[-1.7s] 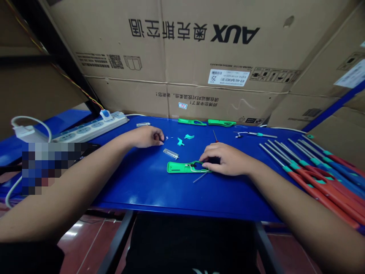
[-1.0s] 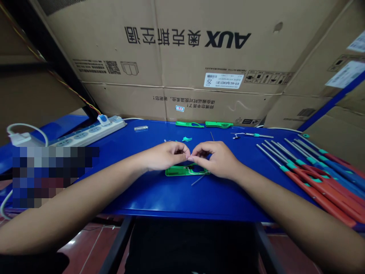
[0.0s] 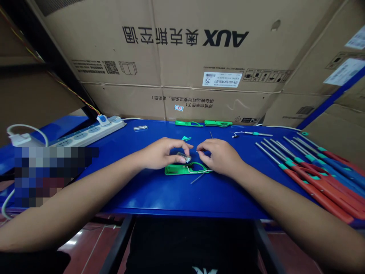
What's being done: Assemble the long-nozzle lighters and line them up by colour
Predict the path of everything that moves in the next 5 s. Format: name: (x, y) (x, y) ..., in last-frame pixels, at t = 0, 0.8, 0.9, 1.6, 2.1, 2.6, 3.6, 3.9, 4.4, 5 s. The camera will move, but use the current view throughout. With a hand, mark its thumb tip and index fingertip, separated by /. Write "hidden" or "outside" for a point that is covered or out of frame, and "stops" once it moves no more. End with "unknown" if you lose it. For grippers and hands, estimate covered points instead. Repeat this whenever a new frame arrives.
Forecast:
clear gas tank: (182, 156) (187, 156) (189, 157) (187, 153) (186, 153) (187, 157) (163, 152) hidden hidden hidden
teal plastic trigger: (186, 139) (186, 139) (186, 139) (186, 139) (186, 139) (186, 139) (186, 139) (195, 155) (196, 168) (193, 169)
tiny white valve piece: (197, 151) hidden hidden (199, 148) (194, 153) (192, 157) hidden hidden hidden hidden
left hand: (186, 160)/(187, 157) (190, 159)/(193, 158) (190, 160)/(194, 160) (191, 155)/(191, 151) (188, 154)/(190, 151) (181, 156)/(188, 155) (168, 153)/(168, 150) (185, 157)/(185, 157) (187, 167)/(185, 167) (187, 167)/(187, 166)
right hand: (200, 152)/(197, 153) (201, 149)/(199, 152) (200, 151)/(200, 154) (202, 146)/(202, 149) (199, 152)/(198, 154) (197, 156)/(195, 159) (190, 139)/(189, 138) (201, 157)/(200, 159) (204, 170)/(203, 174) (200, 172)/(199, 176)

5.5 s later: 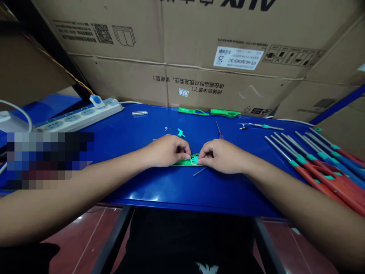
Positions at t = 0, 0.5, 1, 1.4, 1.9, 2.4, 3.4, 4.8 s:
clear gas tank: hidden (163, 140) (172, 143) (181, 152) (181, 157) (182, 157) stops
left hand: (188, 157)/(189, 158) (166, 130)/(163, 130) (174, 147)/(172, 144) (184, 157)/(186, 153) (185, 161)/(187, 158) (185, 162)/(188, 159) (186, 162)/(188, 159) (191, 164)/(192, 159)
right hand: (199, 162)/(200, 165) (206, 143)/(206, 145) (200, 163)/(196, 162) (198, 164)/(197, 165) (200, 160)/(196, 162) stops

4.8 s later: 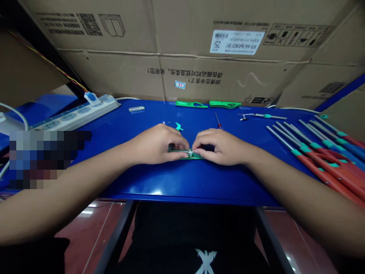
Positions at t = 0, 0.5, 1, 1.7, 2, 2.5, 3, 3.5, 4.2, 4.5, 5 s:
clear gas tank: (181, 151) (175, 154) (174, 156) hidden hidden hidden hidden hidden hidden hidden (175, 153)
left hand: (188, 157)/(189, 152) (176, 143)/(172, 146) (181, 155)/(178, 152) (182, 159)/(179, 158) (182, 155)/(179, 151) (184, 148)/(182, 151) (181, 149)/(183, 151) (182, 148)/(183, 151) (190, 155)/(194, 148) (189, 154)/(194, 148) (171, 120)/(172, 122)
right hand: (197, 152)/(194, 155) (190, 153)/(187, 154) (189, 154)/(186, 155) (193, 161)/(189, 159) (202, 150)/(200, 149) (195, 160)/(199, 156) (194, 158)/(198, 158) (216, 154)/(214, 154) (213, 157)/(211, 158) (213, 157)/(212, 158) (215, 144)/(210, 143)

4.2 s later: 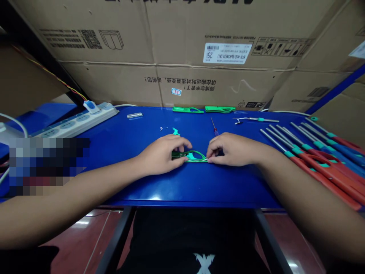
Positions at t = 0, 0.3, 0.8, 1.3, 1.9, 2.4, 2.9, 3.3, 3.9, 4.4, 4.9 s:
green handle cover shell: (220, 110) (220, 110) (220, 110) (220, 110) (220, 110) (219, 107) (181, 150) (182, 154) (181, 159) (184, 157) (190, 157)
left hand: (187, 159)/(191, 152) (187, 158)/(191, 153) (169, 126)/(170, 128) (161, 129)/(162, 127) (167, 117)/(169, 119) (171, 115)/(173, 118) (188, 153)/(189, 140) (180, 161)/(180, 154) (181, 158)/(180, 157) (181, 159)/(180, 156) (192, 166)/(187, 152)
right hand: (209, 161)/(208, 162) (210, 161)/(209, 162) (211, 148)/(207, 147) (210, 142)/(207, 139) (218, 119)/(215, 117) (222, 109)/(223, 109) (194, 138)/(194, 143) (193, 161)/(185, 148) (190, 166)/(184, 152) (206, 143)/(207, 142) (221, 158)/(222, 155)

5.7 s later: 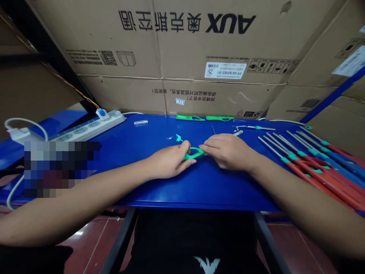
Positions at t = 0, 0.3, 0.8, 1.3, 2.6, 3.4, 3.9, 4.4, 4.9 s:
green long-nozzle lighter body: (193, 153) (192, 148) (185, 131) (190, 140) (210, 125) (204, 130) (199, 133) (187, 151) (184, 154)
green handle cover shell: (192, 152) (191, 148) (187, 136) (193, 142) (212, 127) (207, 131) (202, 134) (190, 151) (186, 154)
left hand: (195, 161)/(188, 156) (197, 152)/(188, 150) (188, 127)/(186, 127) (189, 132)/(187, 132) (200, 210)/(185, 198) (163, 139)/(164, 142) (164, 138)/(164, 141) (177, 161)/(180, 163) (191, 142)/(192, 143)
right hand: (207, 152)/(198, 150) (209, 146)/(199, 144) (187, 158)/(198, 164) (191, 151)/(183, 141) (208, 134)/(204, 127) (206, 135)/(203, 128) (201, 138)/(199, 132) (190, 157)/(187, 148) (193, 144)/(190, 142)

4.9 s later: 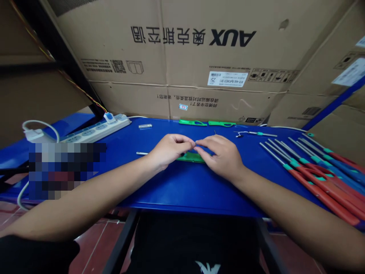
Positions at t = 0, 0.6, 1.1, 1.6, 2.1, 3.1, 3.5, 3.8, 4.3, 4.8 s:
green long-nozzle lighter body: (187, 158) (193, 160) (193, 161) (193, 162) (195, 161) (196, 161) (196, 161) (199, 161) (198, 163) (199, 164)
green handle cover shell: (189, 158) (195, 161) (195, 161) (195, 162) (197, 161) (197, 162) (198, 161) (200, 161) (200, 164) (200, 165)
small red screwdriver: (219, 139) (219, 139) (219, 139) (219, 139) (219, 139) (216, 143) (216, 142) (212, 143) (210, 145) (213, 148)
left hand: (194, 147)/(195, 147) (205, 162)/(209, 158) (202, 166)/(206, 164) (201, 166)/(206, 160) (208, 166)/(207, 160) (208, 167)/(208, 160) (208, 167)/(208, 160) (208, 168)/(204, 163) (214, 155)/(211, 160) (214, 157)/(212, 159)
right hand: (196, 148)/(193, 146) (213, 139)/(212, 142) (206, 161)/(204, 163) (211, 160)/(207, 162) (218, 158)/(213, 157) (223, 138)/(217, 139) (224, 136)/(217, 139) (213, 138)/(217, 140) (201, 135)/(216, 140) (206, 137)/(219, 142)

